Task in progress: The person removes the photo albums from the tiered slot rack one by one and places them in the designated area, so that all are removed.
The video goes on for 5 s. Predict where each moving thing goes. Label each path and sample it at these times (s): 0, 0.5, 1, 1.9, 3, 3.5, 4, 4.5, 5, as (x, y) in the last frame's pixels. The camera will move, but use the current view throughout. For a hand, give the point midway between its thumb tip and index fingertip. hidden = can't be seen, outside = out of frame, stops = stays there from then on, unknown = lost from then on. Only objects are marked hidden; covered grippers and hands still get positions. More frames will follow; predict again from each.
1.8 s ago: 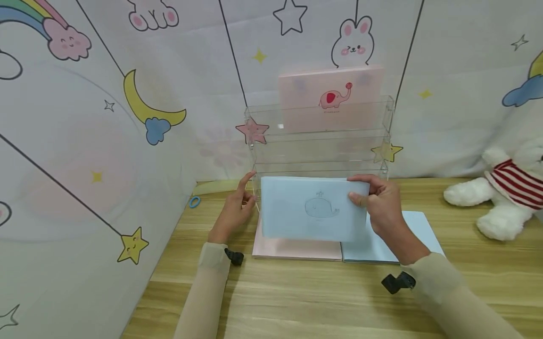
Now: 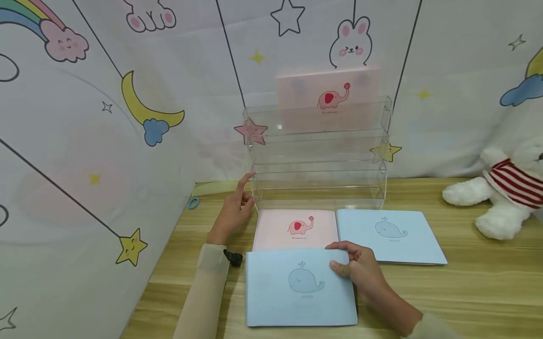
right hand: (322, 253) (319, 263) (317, 260) (324, 243) (353, 160) (364, 146) (376, 128) (381, 116) (382, 104)

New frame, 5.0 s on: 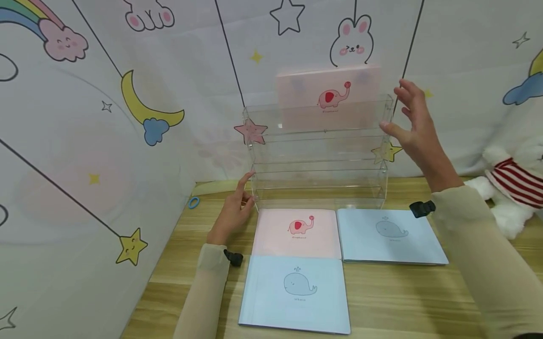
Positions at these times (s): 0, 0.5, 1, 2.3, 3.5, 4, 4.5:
pink elephant photo album: (329, 99) (329, 99) (329, 99) (328, 100) (327, 100) (327, 97) (330, 77)
right hand: (383, 103) (375, 93) (367, 81) (351, 79) (349, 76) (351, 72) (358, 55)

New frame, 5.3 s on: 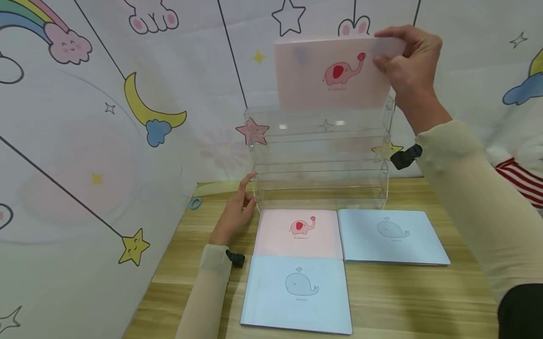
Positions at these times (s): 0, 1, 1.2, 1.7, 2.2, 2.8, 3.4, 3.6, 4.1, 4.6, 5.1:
pink elephant photo album: (336, 73) (362, 135) (368, 149) (383, 191) (394, 228) (410, 263) (415, 279) (415, 284) (414, 301) stops
right hand: (369, 46) (398, 106) (405, 121) (418, 167) (426, 205) (440, 236) (439, 249) (435, 253) (429, 266) (422, 263) (432, 265)

